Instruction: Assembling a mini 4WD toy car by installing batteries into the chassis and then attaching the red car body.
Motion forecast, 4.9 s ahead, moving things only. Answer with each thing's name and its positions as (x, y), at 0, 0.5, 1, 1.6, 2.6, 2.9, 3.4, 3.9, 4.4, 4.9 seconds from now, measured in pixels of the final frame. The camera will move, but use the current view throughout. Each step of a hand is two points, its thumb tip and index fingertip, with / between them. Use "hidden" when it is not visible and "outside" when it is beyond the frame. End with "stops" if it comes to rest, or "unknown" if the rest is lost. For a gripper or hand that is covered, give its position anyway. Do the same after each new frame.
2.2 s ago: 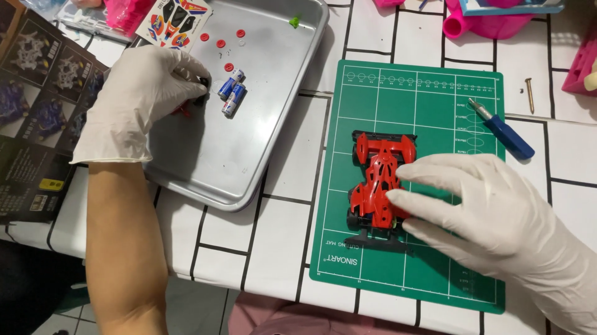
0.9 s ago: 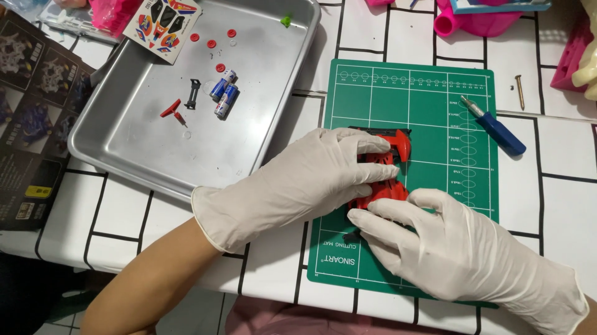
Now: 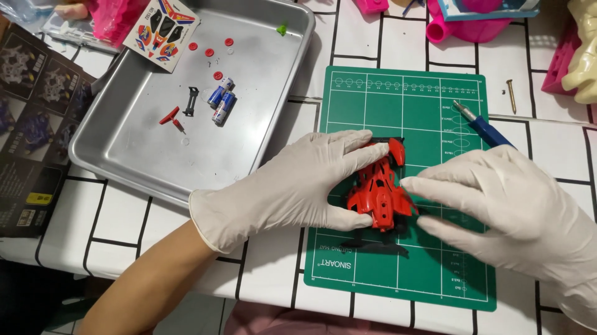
red toy car with black chassis: (378, 188) (374, 183) (376, 177) (381, 174) (385, 169) (382, 170) (382, 171) (383, 168) (387, 167) (388, 167)
black battery clip: (191, 101) hidden hidden (345, 183) (347, 165) hidden hidden hidden hidden hidden
left hand: (373, 221)/(391, 148) (256, 90)/(249, 68) (182, 93)/(199, 91) (336, 184)/(339, 177) (343, 179)/(350, 164) (349, 175)/(361, 167) (355, 173)/(363, 165) (357, 166)/(365, 156) (372, 169)/(371, 157) (374, 166)/(371, 154)
right hand: (421, 220)/(409, 181) (403, 201)/(400, 188) (410, 185)/(401, 176) (414, 183)/(411, 175) stops

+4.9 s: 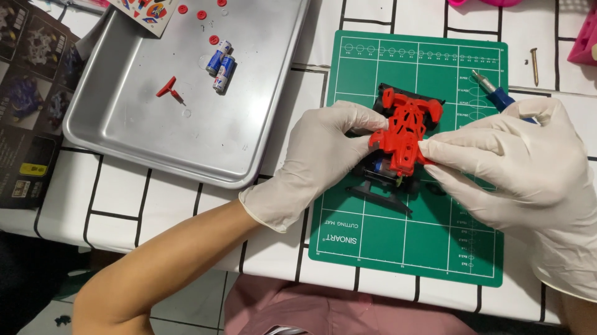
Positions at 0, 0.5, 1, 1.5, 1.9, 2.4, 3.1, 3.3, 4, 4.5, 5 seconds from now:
red toy car with black chassis: (402, 140) (404, 137) (406, 139) (407, 138) (409, 138) (410, 135) (411, 136) (410, 137) (412, 136) (407, 146) (410, 150)
left hand: (386, 140)/(384, 127) (390, 142)/(387, 124) (388, 139)/(388, 123) (398, 135)/(393, 125) (398, 137)/(396, 127) (404, 139)/(399, 125) (399, 140)/(399, 124) (405, 142)/(400, 126) (393, 139)/(400, 119) (391, 166)/(387, 121) (402, 199)/(389, 100)
right hand: (426, 153)/(425, 145) (426, 154)/(425, 146) (431, 155)/(427, 146) (432, 159)/(426, 143) (435, 157)/(432, 142) (433, 157)/(429, 139) (433, 159)/(431, 143) (435, 160)/(430, 142) (428, 160)/(430, 149) (422, 171)/(419, 166) (438, 179)/(430, 171)

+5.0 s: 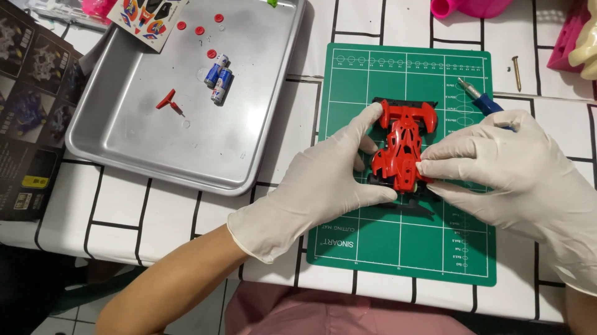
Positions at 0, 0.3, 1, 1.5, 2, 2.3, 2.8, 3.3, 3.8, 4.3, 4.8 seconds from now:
red toy car with black chassis: (402, 153) (403, 152) (398, 152) (388, 148) stops
left hand: (396, 200)/(380, 106) (406, 206)/(377, 90) (410, 180)/(378, 83) (400, 172)/(366, 91) (400, 171)/(368, 91) (400, 172)/(368, 89) (401, 171)/(370, 91) (401, 168)/(372, 91) (402, 167)/(367, 87) stops
right hand: (430, 180)/(422, 172) (427, 181)/(423, 173) (444, 209)/(442, 182) (441, 208)/(431, 175) (414, 203)/(404, 177) (409, 171)/(394, 166) (407, 176)/(399, 176) (408, 177)/(398, 176) (402, 179)/(401, 180) (404, 174)/(418, 180) (415, 174)/(406, 177)

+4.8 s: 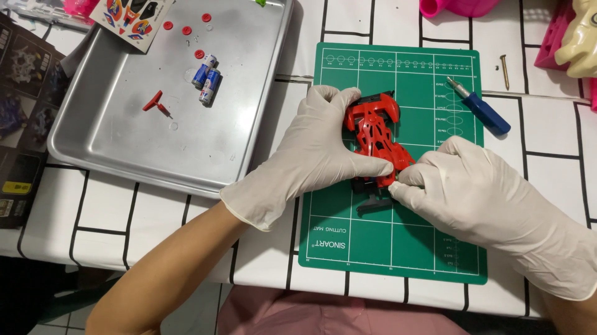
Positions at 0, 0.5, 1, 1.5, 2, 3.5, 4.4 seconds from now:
red T-shaped rear spoiler: (155, 102) (155, 102) (155, 102) (155, 102) (159, 104) (399, 184) (399, 188)
left hand: (391, 173)/(354, 88) (391, 172)/(355, 89) (363, 120)/(348, 55) (143, 92)/(147, 91) (152, 110)/(160, 104) (392, 171)/(404, 156) (382, 169)/(391, 140)
right hand: (404, 177)/(395, 180) (400, 186)/(395, 182) (434, 160)/(411, 155) (438, 157)/(415, 141) (436, 156)/(422, 142) (406, 193)/(413, 175) (412, 184)/(400, 173)

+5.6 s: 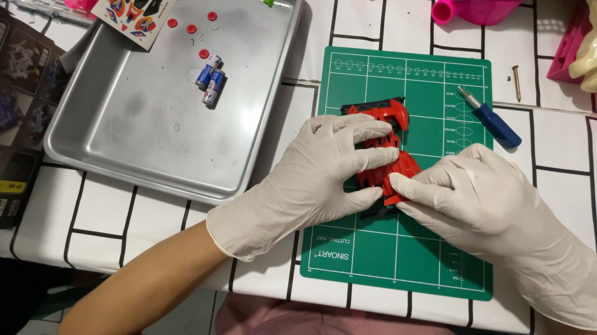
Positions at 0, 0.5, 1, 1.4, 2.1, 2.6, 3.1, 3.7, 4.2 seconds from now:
small red guide roller: (203, 54) (203, 54) (203, 54) (205, 54) (208, 54) (311, 125) (366, 218) (364, 222) (364, 223)
left hand: (382, 192)/(396, 158) (381, 193)/(396, 159) (382, 204)/(397, 158) (227, 37)/(236, 16) (197, 58)/(205, 55) (300, 129)/(316, 128) (362, 224)/(374, 206) (360, 221)/(370, 214) (357, 220)/(368, 216)
right hand: (403, 193)/(393, 174) (404, 196)/(394, 176) (496, 166)/(475, 131) (461, 142)/(460, 122) (470, 134)/(470, 114) (465, 137)/(468, 119) (463, 141)/(465, 124) (460, 146)/(461, 126) (457, 149)/(456, 126)

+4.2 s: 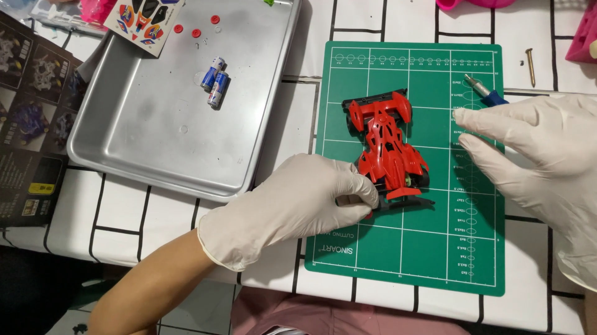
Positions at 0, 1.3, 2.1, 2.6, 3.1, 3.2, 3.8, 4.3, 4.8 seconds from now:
small red guide roller: (215, 20) (215, 20) (287, 57) (352, 90) (407, 177) (408, 179) (445, 200) (436, 203) (434, 204)
left hand: (361, 213)/(373, 209) outside (207, 20)/(219, 10) (351, 89)/(353, 53) (398, 175)/(411, 108) (402, 177)/(413, 108) (400, 170)/(416, 123) (400, 183)/(411, 154) (400, 185)/(411, 156)
right hand: (466, 139)/(463, 115) (477, 136)/(485, 80) (475, 137)/(492, 79) (456, 139)/(478, 101) (407, 179)/(421, 145) (406, 173)/(419, 149) (450, 213)/(444, 189) (446, 215)/(444, 197) (442, 217)/(445, 201)

